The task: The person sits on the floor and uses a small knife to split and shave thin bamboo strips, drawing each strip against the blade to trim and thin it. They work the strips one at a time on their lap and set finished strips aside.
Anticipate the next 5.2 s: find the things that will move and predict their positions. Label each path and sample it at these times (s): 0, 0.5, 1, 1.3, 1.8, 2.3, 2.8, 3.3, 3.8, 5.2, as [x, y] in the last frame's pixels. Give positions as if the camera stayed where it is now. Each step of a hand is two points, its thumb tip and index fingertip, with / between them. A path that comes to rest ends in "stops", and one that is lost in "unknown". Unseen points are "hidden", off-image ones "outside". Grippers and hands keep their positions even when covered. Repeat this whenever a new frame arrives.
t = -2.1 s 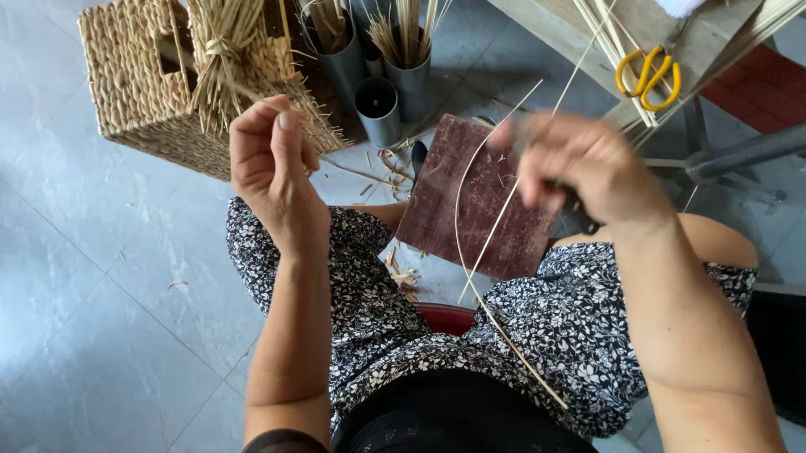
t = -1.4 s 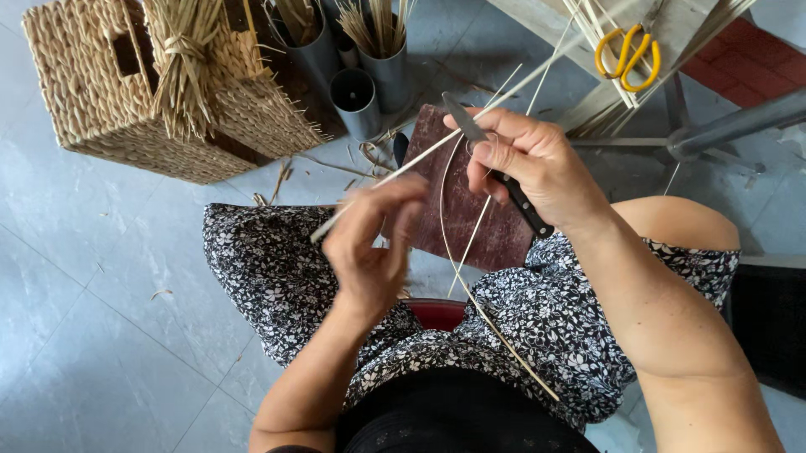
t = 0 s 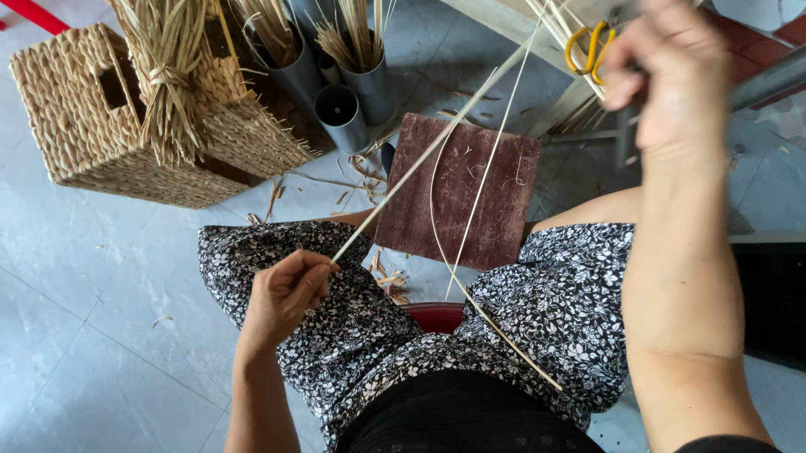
small black-handled knife: [627, 94] [690, 114] [648, 109] [623, 126] [626, 139] [612, 123] [590, 107] [443, 191] hidden [467, 180]
short thin bamboo strip: [435, 145] [291, 134] [305, 41] [330, 35] hidden hidden hidden hidden hidden hidden
long curved bamboo strip: [438, 245] [438, 245] [438, 245] [438, 245] [438, 245] [438, 245] [412, 236] [388, 211] [339, 219] [284, 334]
left hand: [323, 266]/[332, 269] [306, 167]/[309, 162] [315, 42]/[308, 46] [335, 34]/[330, 35] [353, 78]/[352, 59] [435, 189]/[413, 186] [409, 181]/[400, 179] [338, 166]/[337, 163] [175, 225]/[174, 226] [438, 218]/[436, 209]
right hand: [644, 22]/[633, 14] [729, 44]/[725, 70] [659, 88]/[644, 70] [630, 105]/[607, 82] [630, 122]/[607, 100] [611, 103]/[588, 111] [587, 73]/[565, 71] [428, 212]/[419, 199] [437, 224]/[439, 227] [447, 190]/[446, 184]

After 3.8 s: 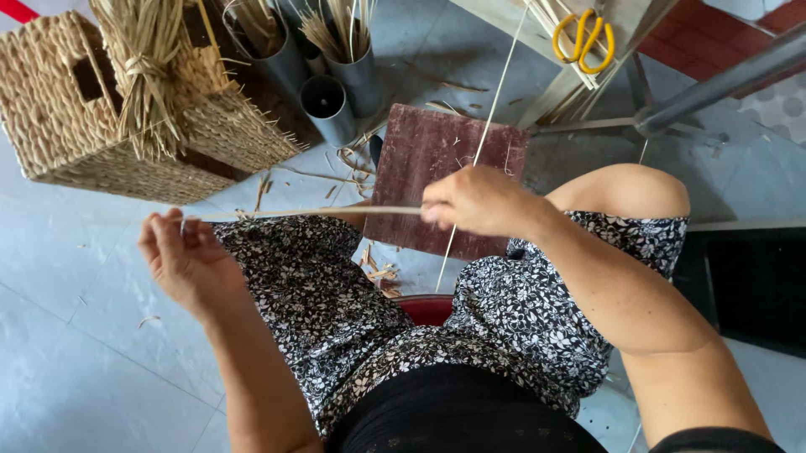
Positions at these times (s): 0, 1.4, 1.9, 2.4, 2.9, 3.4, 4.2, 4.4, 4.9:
small black-handled knife: hidden [456, 171] [526, 122] [552, 145] [466, 267] [450, 283] [448, 285] [447, 285] [439, 282]
long curved bamboo strip: [327, 211] [272, 330] [256, 335] [262, 307] [318, 395] [385, 260] stops
left hand: [158, 221]/[157, 223] [428, 209]/[425, 201] [384, 209]/[381, 199] [395, 212]/[391, 203] [399, 238]/[391, 227] [417, 253]/[410, 233] [421, 251]/[412, 231] [422, 251]/[411, 231] [415, 251]/[406, 236]
right hand: [427, 216]/[429, 219] [436, 180]/[435, 175] [521, 137]/[504, 123] [547, 176]/[542, 136] [477, 259]/[448, 202] [462, 272]/[430, 220] [462, 276]/[434, 224] [461, 277]/[435, 224] [455, 270]/[425, 223]

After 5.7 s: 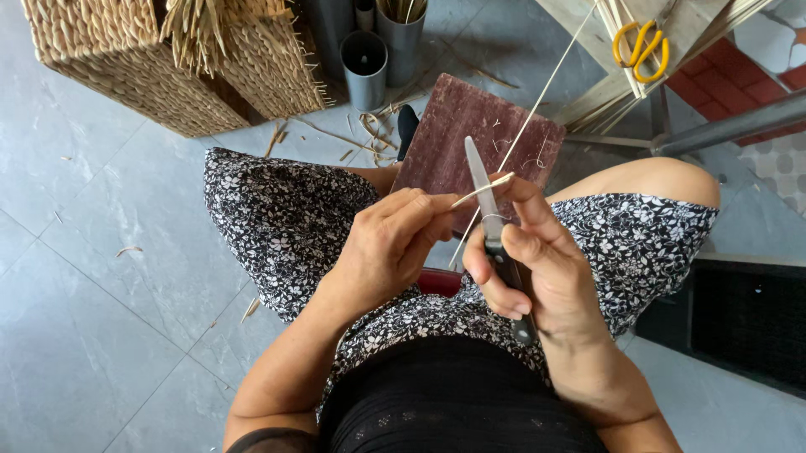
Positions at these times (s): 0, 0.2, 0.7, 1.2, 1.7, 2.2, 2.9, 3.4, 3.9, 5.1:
small black-handled knife: [496, 242] [479, 243] outside [491, 232] [512, 164] [504, 165] [616, 93] [529, 112] [604, 81] [528, 125]
long curved bamboo strip: [463, 198] [460, 195] [511, 31] [507, 121] [509, 151] [493, 156] [507, 154] [488, 134] [512, 139] [495, 125]
left hand: [445, 222]/[453, 198] [439, 218]/[446, 196] [425, 210]/[429, 193] [440, 240]/[464, 262] [421, 281]/[419, 307] [400, 262]/[427, 247] [374, 275]/[378, 298] [438, 200]/[467, 204] [424, 226]/[440, 251] [434, 206]/[454, 219]
right hand: [512, 228]/[483, 185] [498, 228]/[468, 194] outside [488, 246]/[472, 230] [509, 180]/[511, 144] [493, 178]/[502, 130] [608, 75]/[622, 32] [520, 128]/[529, 83] [583, 82]/[597, 40] [505, 98]/[503, 101]

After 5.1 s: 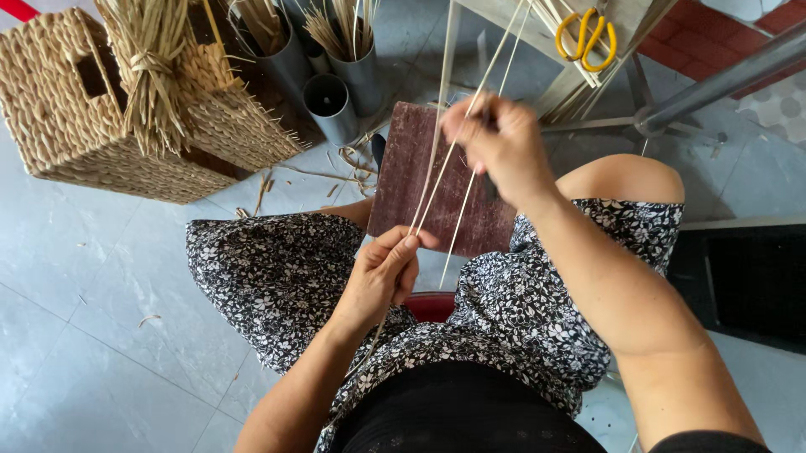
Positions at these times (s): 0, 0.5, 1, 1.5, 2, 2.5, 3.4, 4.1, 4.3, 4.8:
small black-handled knife: [486, 138] [585, 119] [677, 100] [762, 84] [758, 80] [683, 60] [588, 78] [434, 238] [439, 265] [640, 143]
long curved bamboo strip: [453, 145] [524, 168] [581, 187] [627, 202] [621, 201] [559, 130] [445, 181] [359, 304] [396, 236] [497, 180]
thin split bamboo strip: [437, 132] [351, 204] [394, 125] [445, 108] [465, 112] stops
left hand: [411, 235]/[434, 243] [359, 219]/[371, 211] [397, 84]/[405, 67] [471, 7]/[475, 2] [438, 122]/[422, 118] [443, 221]/[466, 217] [185, 328]/[171, 296] [388, 230]/[389, 221] [396, 247]/[394, 233] [347, 296]/[353, 285]

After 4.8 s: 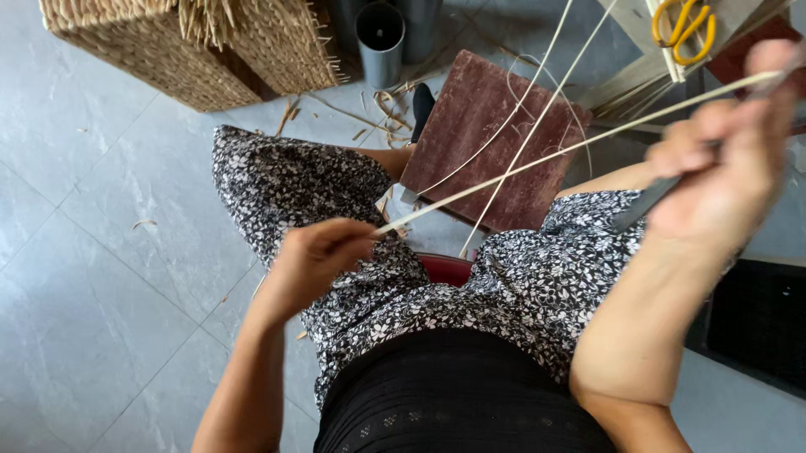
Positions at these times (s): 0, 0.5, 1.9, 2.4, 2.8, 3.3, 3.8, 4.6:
small black-handled knife: [712, 151] [562, 203] [569, 151] [466, 238] [579, 162] [570, 155] [454, 192] [500, 243]
long curved bamboo strip: [554, 155] [377, 122] [472, 162] [424, 230] [487, 180] [368, 159] [267, 196] [458, 191]
left hand: [365, 241]/[373, 231] [364, 191]/[377, 193] [224, 292]/[230, 290] [245, 178]/[235, 151] [417, 260]/[425, 239] [186, 169]/[192, 140] [97, 255]/[100, 231] [447, 216]/[450, 194]
right hand: [758, 113]/[745, 83] [580, 149]/[549, 120] [580, 120]/[568, 95] [451, 201]/[430, 175] [600, 134]/[580, 109] [585, 118]/[571, 101] [432, 161]/[416, 145] [509, 228]/[477, 164]

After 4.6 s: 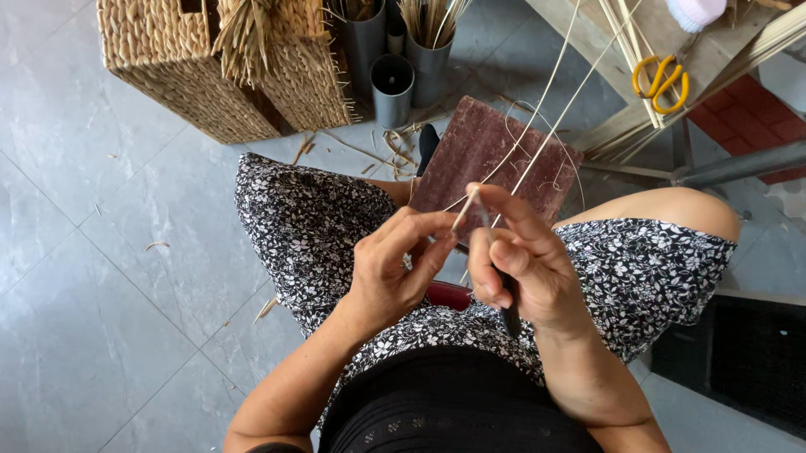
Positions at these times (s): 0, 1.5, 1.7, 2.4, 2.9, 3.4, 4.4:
small black-handled knife: [499, 262] [554, 165] [571, 166] [441, 256] [461, 274] [509, 267] [495, 272]
long curved bamboo strip: [461, 214] [448, 202] [416, 219] [442, 221] [400, 283] [488, 215] [483, 220]
left hand: [450, 237]/[453, 216] [275, 290]/[283, 291] [168, 264]/[166, 249] [432, 182]/[440, 141] [465, 213]/[476, 180] [477, 234]/[488, 205] [480, 233]/[479, 208]
right hand: [507, 247]/[478, 190] [559, 121]/[542, 135] [571, 125]/[556, 140] [413, 270]/[411, 274] [475, 263]/[428, 264] [529, 266]/[516, 203] [513, 270]/[501, 216]

